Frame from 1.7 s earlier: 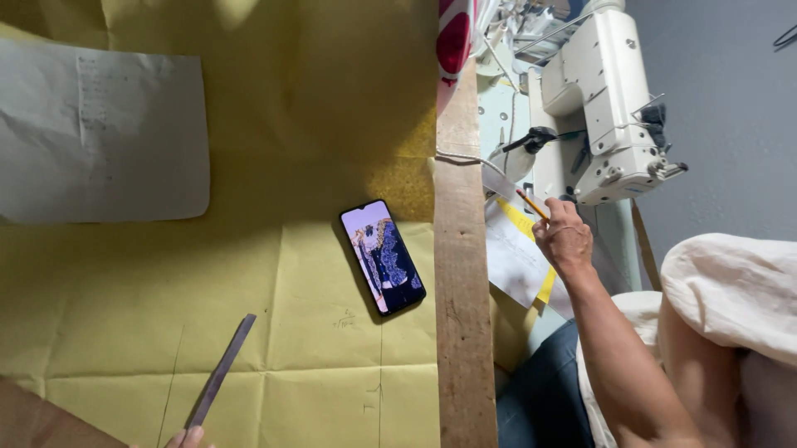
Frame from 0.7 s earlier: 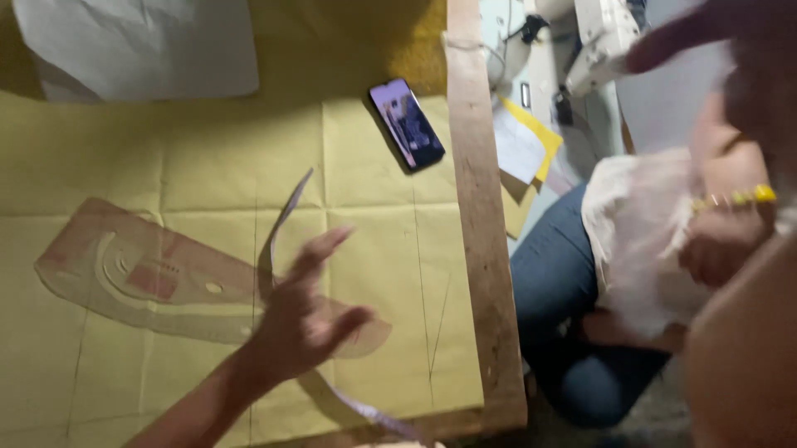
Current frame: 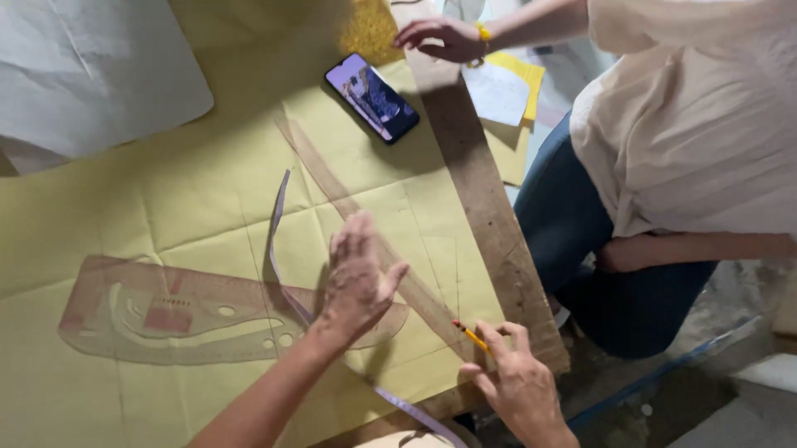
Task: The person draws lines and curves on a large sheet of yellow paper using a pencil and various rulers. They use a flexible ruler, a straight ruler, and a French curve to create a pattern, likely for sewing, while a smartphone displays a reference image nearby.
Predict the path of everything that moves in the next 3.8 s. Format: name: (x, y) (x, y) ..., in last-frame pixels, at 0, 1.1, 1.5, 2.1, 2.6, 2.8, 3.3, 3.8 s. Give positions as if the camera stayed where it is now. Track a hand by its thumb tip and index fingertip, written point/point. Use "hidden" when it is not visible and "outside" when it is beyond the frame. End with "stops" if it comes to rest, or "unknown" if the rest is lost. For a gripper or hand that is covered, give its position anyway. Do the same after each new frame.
yellow pencil: (473, 337) (513, 350) (511, 352) (510, 352) (513, 355) (520, 350) (460, 228) (434, 214)
long pink curved ruler: (376, 243) (395, 234) (394, 232) (397, 236) (398, 239) (399, 238) (402, 239) (405, 240)
left hand: (409, 267)/(362, 215) (422, 262)/(380, 194) (421, 263)/(381, 194) (421, 263)/(379, 192) (423, 264)/(380, 192) (423, 265)/(378, 194) (427, 265)/(383, 196) (429, 265)/(383, 197)
right hand: (464, 368)/(477, 325) (510, 362)/(515, 331) (508, 364)/(513, 334) (508, 363)/(514, 334) (509, 365)/(515, 335) (514, 362)/(519, 333) (460, 226)/(450, 216) (430, 209)/(420, 208)

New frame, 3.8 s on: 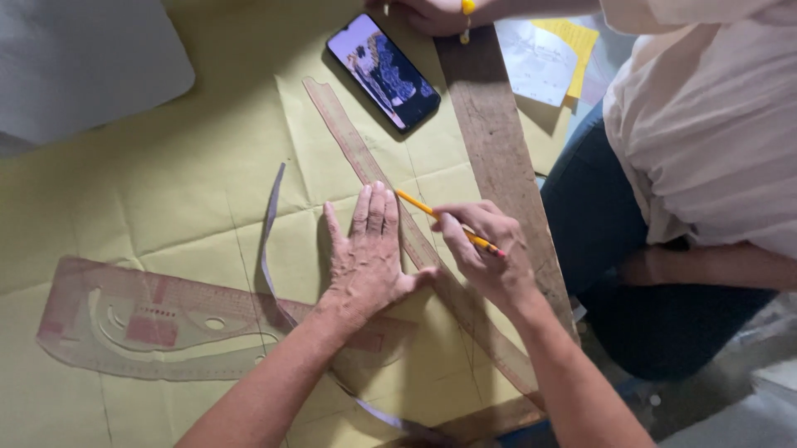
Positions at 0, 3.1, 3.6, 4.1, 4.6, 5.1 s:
yellow pencil: (451, 224) (356, 330) (372, 360) outside (660, 389) (623, 364)
long pink curved ruler: (416, 243) (374, 247) (374, 283) (287, 273) stops
clear teardrop French curve: hidden hidden (526, 329) (446, 383) (467, 340) (544, 408)
left hand: (442, 274)/(392, 193) (332, 312)/(337, 304) (373, 346)/(381, 334) outside/(480, 441) (549, 444)/(493, 363) outside/(524, 440)
right hand: (446, 218)/(435, 215) (621, 100)/(611, 96) (582, 333)/(558, 323) outside/(459, 444) (636, 375)/(616, 374) (592, 365)/(574, 313)

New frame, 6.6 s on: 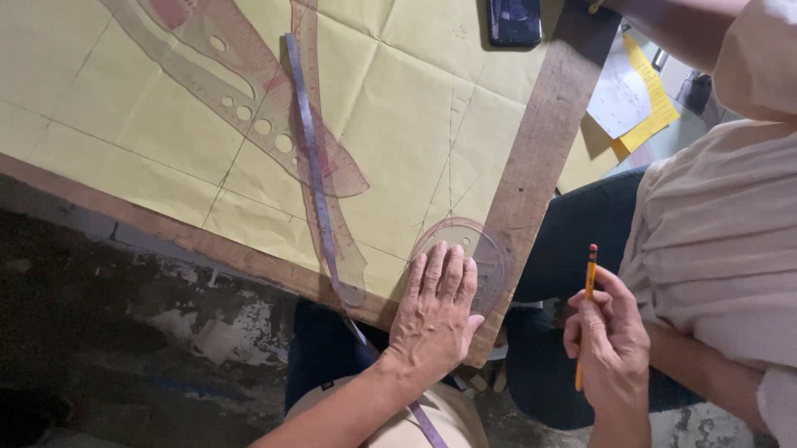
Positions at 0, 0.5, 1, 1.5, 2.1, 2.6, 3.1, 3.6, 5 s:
yellow pencil: (585, 316) (592, 320) (625, 320) (629, 317) (656, 314) (545, 224) (472, 195) (514, 203) (511, 195)
right hand: (587, 299)/(596, 269) (597, 300)/(616, 264) (626, 292)/(604, 296) (635, 289)/(608, 293) (698, 298)/(632, 300) (525, 221)/(513, 226) (452, 203)/(450, 214) (492, 201)/(490, 210) (487, 193)/(485, 196)

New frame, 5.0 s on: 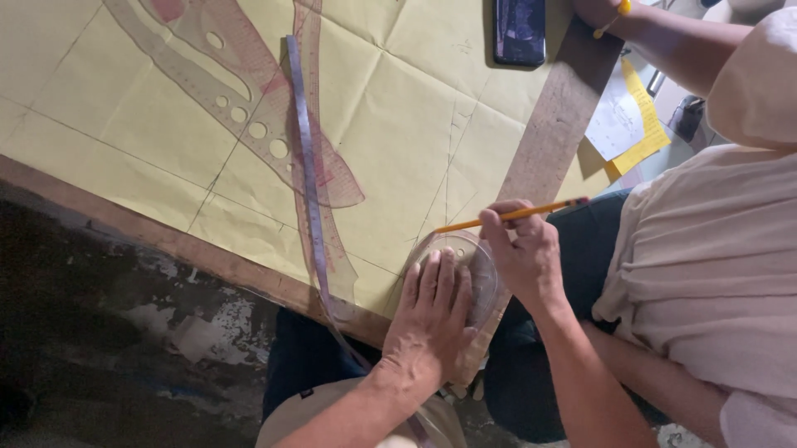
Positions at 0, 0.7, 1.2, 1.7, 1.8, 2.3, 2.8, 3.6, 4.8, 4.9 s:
yellow pencil: (511, 215) (497, 395) (564, 430) (390, 280) (335, 258) (486, 359) (488, 348) (488, 360) (402, 341) (399, 332)
clear teardrop French curve: (450, 286) (445, 315) (484, 344) (352, 194) (297, 159) (93, 21) outside outside outside outside
purple measuring tape: (313, 205) (313, 205) (307, 197) (234, 152) (234, 152) (234, 152) (234, 152) (234, 152) (336, 302) (353, 320)
left hand: (477, 331)/(466, 265) (464, 360)/(465, 287) (337, 245)/(353, 163) (247, 137)/(245, 56) (264, 125)/(272, 92) outside (145, 63)/outside (145, 61)/outside (389, 267)/(383, 268) (381, 264)/(394, 264)
right hand: (487, 212)/(484, 214) (460, 393)/(486, 383) (534, 418)/(562, 407) (365, 258)/(400, 257) (304, 239)/(335, 232) (482, 340)/(487, 338) (484, 331)/(491, 329) (492, 345)/(500, 345) (387, 310)/(380, 319) (385, 307)/(393, 313)

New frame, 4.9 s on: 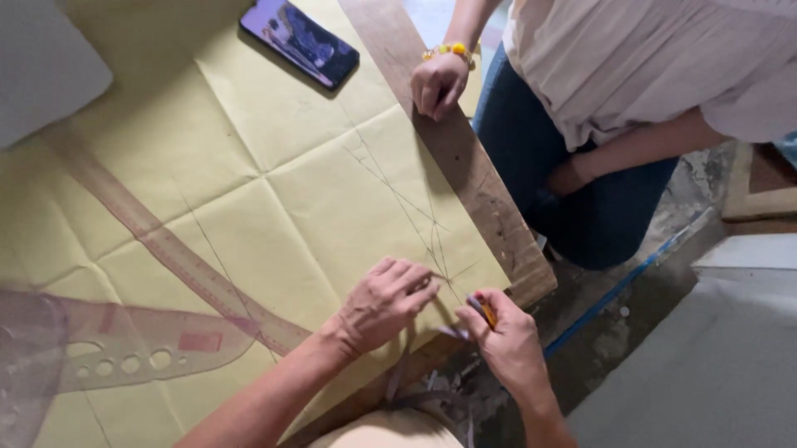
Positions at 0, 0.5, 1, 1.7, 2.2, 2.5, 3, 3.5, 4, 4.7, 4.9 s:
yellow pencil: (487, 312) (485, 311) (463, 309) (485, 313) (481, 311) (482, 309) (482, 312) (483, 309) (482, 344) (525, 255) (492, 226)
purple measuring tape: (448, 331) (461, 299) (445, 285) (447, 293) (444, 289) (445, 287) (446, 289) (447, 289) (442, 329) (366, 371) (364, 376)
left hand: (430, 294)/(436, 284) (422, 288)/(433, 267) (440, 306)/(433, 252) (421, 277)/(424, 264) (415, 272)/(424, 263) (412, 273)/(422, 263) (410, 279)/(423, 265) (406, 284)/(422, 266) (435, 317)/(436, 275) (347, 389)/(328, 359) (308, 388)/(301, 393)
right hand: (462, 310)/(469, 306) (458, 304)/(461, 296) (449, 307)/(459, 297) (467, 305)/(480, 336) (465, 305)/(493, 330) (466, 303)/(486, 332) (467, 305)/(488, 332) (467, 304)/(488, 330) (455, 336)/(462, 359) (592, 236)/(508, 246) (514, 228)/(486, 200)

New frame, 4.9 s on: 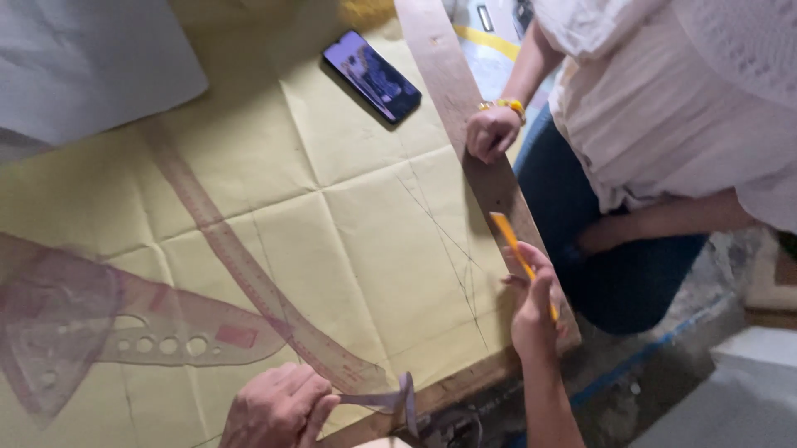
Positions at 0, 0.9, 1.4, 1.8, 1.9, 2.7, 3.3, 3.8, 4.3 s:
yellow pencil: (527, 270) (453, 345) (548, 334) (534, 273) (533, 270) (532, 267) (522, 263) (521, 269) (422, 389)
purple measuring tape: (371, 401) (418, 327) (285, 306) (254, 314) (245, 314) (248, 309) (270, 334) (149, 368) (213, 398)
left hand: (334, 396)/(323, 401) (261, 317)/(260, 304) (290, 292)/(299, 303) (260, 291)/(271, 296) (256, 285)/(267, 290) (254, 277)/(267, 280) (266, 316)/(277, 309) (139, 338)/(145, 331) (206, 413)/(200, 407)
right hand: (551, 275)/(522, 245) (426, 339)/(419, 339) (623, 329)/(537, 319) (562, 275)/(532, 251) (562, 272)/(535, 246) (555, 266)/(532, 245) (551, 271)/(519, 240) (550, 279)/(520, 245) (412, 373)/(391, 357)

